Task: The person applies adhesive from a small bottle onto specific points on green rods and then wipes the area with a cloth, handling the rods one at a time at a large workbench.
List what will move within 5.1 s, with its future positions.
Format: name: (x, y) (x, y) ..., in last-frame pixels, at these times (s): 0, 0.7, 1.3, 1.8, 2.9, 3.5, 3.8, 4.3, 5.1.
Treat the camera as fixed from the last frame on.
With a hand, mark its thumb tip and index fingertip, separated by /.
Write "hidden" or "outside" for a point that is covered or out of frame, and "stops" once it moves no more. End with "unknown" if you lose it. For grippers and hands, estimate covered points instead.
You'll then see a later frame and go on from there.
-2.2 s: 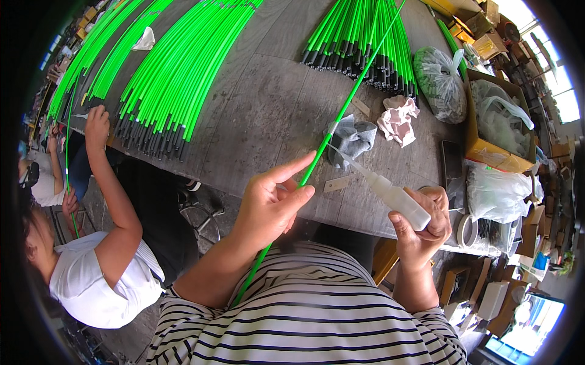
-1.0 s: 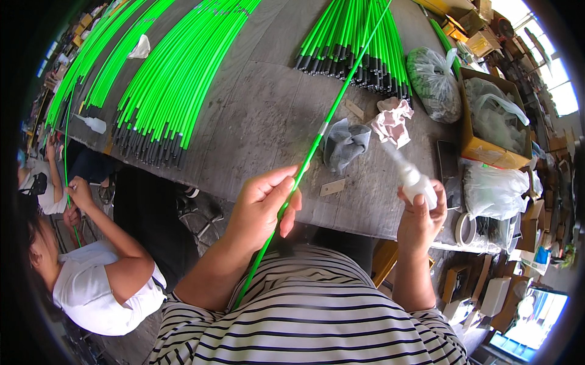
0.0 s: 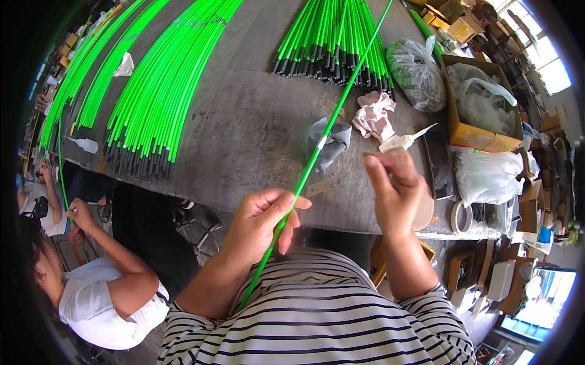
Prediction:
green rod with white band: (322, 142) (329, 159) (319, 173) (325, 176) (333, 184) (335, 192) (333, 193) (303, 164) (328, 167)
grey cloth: (330, 143) (330, 143) (330, 143) (330, 143) (330, 143) (330, 143) (330, 143) (328, 145) (312, 164)
left hand: (292, 194)/(305, 206) (297, 207)/(313, 215) (303, 205)/(299, 214) (300, 205)/(313, 223) (308, 205)/(314, 234) (320, 208)/(300, 245) (323, 214)/(308, 236) (289, 191)/(290, 205) (315, 210)/(301, 206)
right hand: (367, 162)/(371, 157) (339, 154)/(331, 153) (328, 166)/(322, 167) (334, 174)/(328, 169) (340, 185)/(336, 178) (339, 192)/(337, 189) (334, 190)/(329, 187) (348, 143)/(350, 133) (336, 193)/(336, 180)

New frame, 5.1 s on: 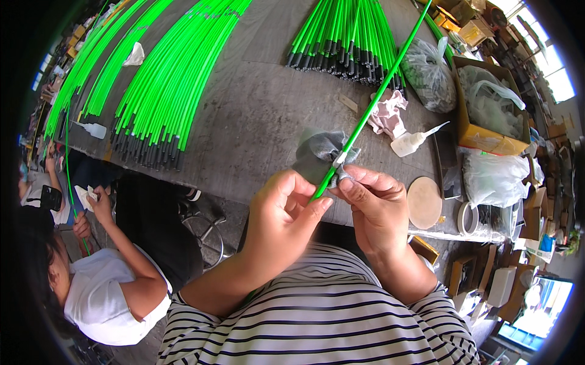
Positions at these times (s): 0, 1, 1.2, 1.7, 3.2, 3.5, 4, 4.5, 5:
green rod with white band: (340, 159) (348, 160) (349, 158) (340, 150) outside hidden hidden hidden hidden
grey cloth: (324, 155) (324, 157) (322, 156) (318, 150) (342, 140) (342, 139) (337, 138) (334, 141) (333, 142)
left hand: (326, 201)/(312, 197) (321, 200)/(323, 201) (321, 200)/(328, 210) (313, 185)/(322, 209) (300, 69)/(302, 58) (332, 44)/(334, 36) (247, 60)/(233, 42) (188, 84)/(177, 87) (186, 91)/(179, 93)
right hand: (348, 184)/(348, 172) (353, 175)/(359, 168) (352, 173)/(358, 166) (343, 166)/(352, 158) (342, 149)/(346, 142) (340, 151)/(343, 143) (336, 156)/(342, 149) (345, 146)/(348, 144) (346, 147)/(349, 145)

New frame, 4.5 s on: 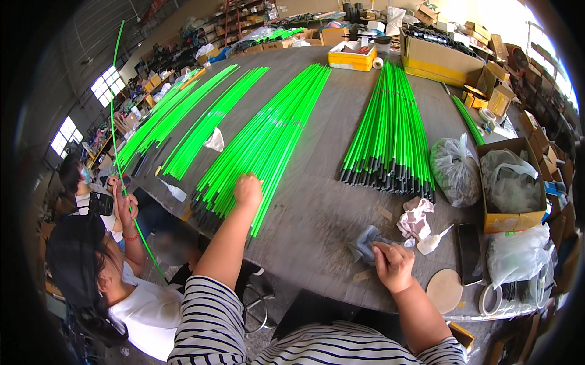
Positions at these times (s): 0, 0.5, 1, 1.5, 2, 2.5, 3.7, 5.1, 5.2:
green rod with white band: hidden hidden (280, 130) (340, 244) (360, 270) (363, 270) (359, 243) stops
small glue bottle with long nozzle: (430, 243) (430, 243) (430, 243) (430, 243) (430, 243) (430, 243) (405, 243) (398, 287) (397, 287)
left hand: (261, 181)/(253, 181) (259, 186)/(254, 186) (266, 214)/(269, 228) (325, 264)/(336, 257) (344, 292)/(353, 275) (348, 291)/(357, 274) (340, 274)/(347, 258) (346, 278)/(346, 256) (346, 278)/(344, 259)
right hand: (377, 248)/(378, 247) (378, 249)/(379, 248) (376, 251)/(377, 250) (371, 262)/(372, 260) (362, 270)/(355, 271) (369, 267)/(364, 272) (402, 252)/(415, 244) (392, 296)/(406, 278) (392, 295)/(407, 278)

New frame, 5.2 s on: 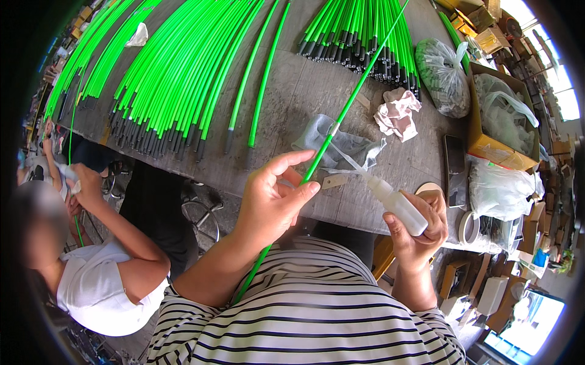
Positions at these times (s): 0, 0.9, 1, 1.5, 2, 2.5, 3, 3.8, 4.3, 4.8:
green rod with white band: (334, 130) (336, 127) (336, 126) (333, 125) (327, 125) (341, 132) (366, 162) (354, 176) stops
small glue bottle with long nozzle: (397, 205) (399, 207) (399, 207) (400, 205) (440, 146) (433, 150) stops
left hand: (318, 188)/(313, 159) (308, 174)/(313, 178) (307, 173)/(317, 175) (301, 168)/(314, 174) (296, 171)/(308, 175) (312, 186)/(311, 194) (325, 206)/(336, 222) (328, 212)/(325, 222) (323, 210)/(332, 224) (332, 213)/(321, 212)
right hand: (383, 215)/(405, 192) (383, 215)/(406, 196) (384, 215)/(406, 196) (389, 212)/(408, 196) (428, 147)/(435, 141) (447, 170)/(458, 170) (384, 159)/(365, 153) (362, 170)/(357, 169) (366, 179)/(361, 170) (354, 181)/(355, 179)

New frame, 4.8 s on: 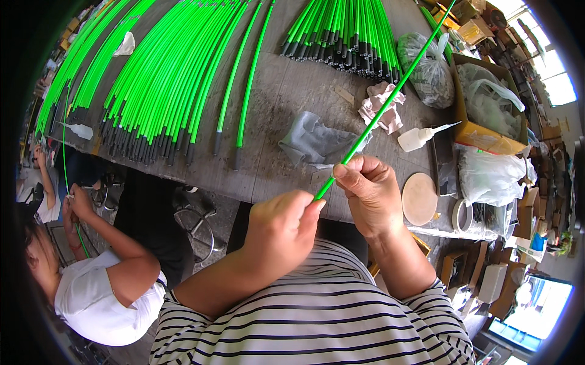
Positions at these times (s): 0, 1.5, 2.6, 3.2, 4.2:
green rod with white band: (339, 171) (352, 192) (351, 189) (317, 161) (349, 161)
grey cloth: (319, 142) (319, 142) (319, 142) (319, 142) (327, 167)
left hand: (322, 206)/(311, 206) (335, 210)/(313, 244) (332, 201)/(301, 237) (309, 177)/(292, 211) (332, 197)/(328, 201)
right hand: (342, 172)/(342, 171) (353, 194)/(356, 191) (355, 193)/(347, 187) (371, 141)/(379, 127) (350, 177)/(355, 172)

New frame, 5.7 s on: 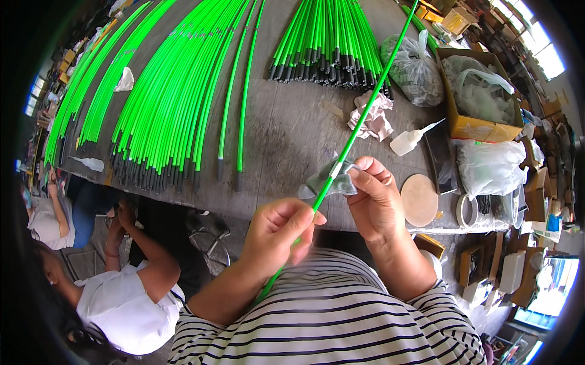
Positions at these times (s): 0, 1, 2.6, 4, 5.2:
green rod with white band: (335, 170) (343, 180) (437, 80) hidden hidden
grey cloth: (330, 180) (328, 175) (342, 125) stops
left hand: (310, 211)/(320, 221) (315, 228)/(322, 232) (291, 238)/(288, 250) (327, 168)/(330, 150) (313, 180)/(316, 158)
right hand: (352, 174)/(358, 167) (352, 185)/(354, 177) (416, 111)/(393, 108) (325, 167)/(327, 167) (317, 184)/(315, 171)

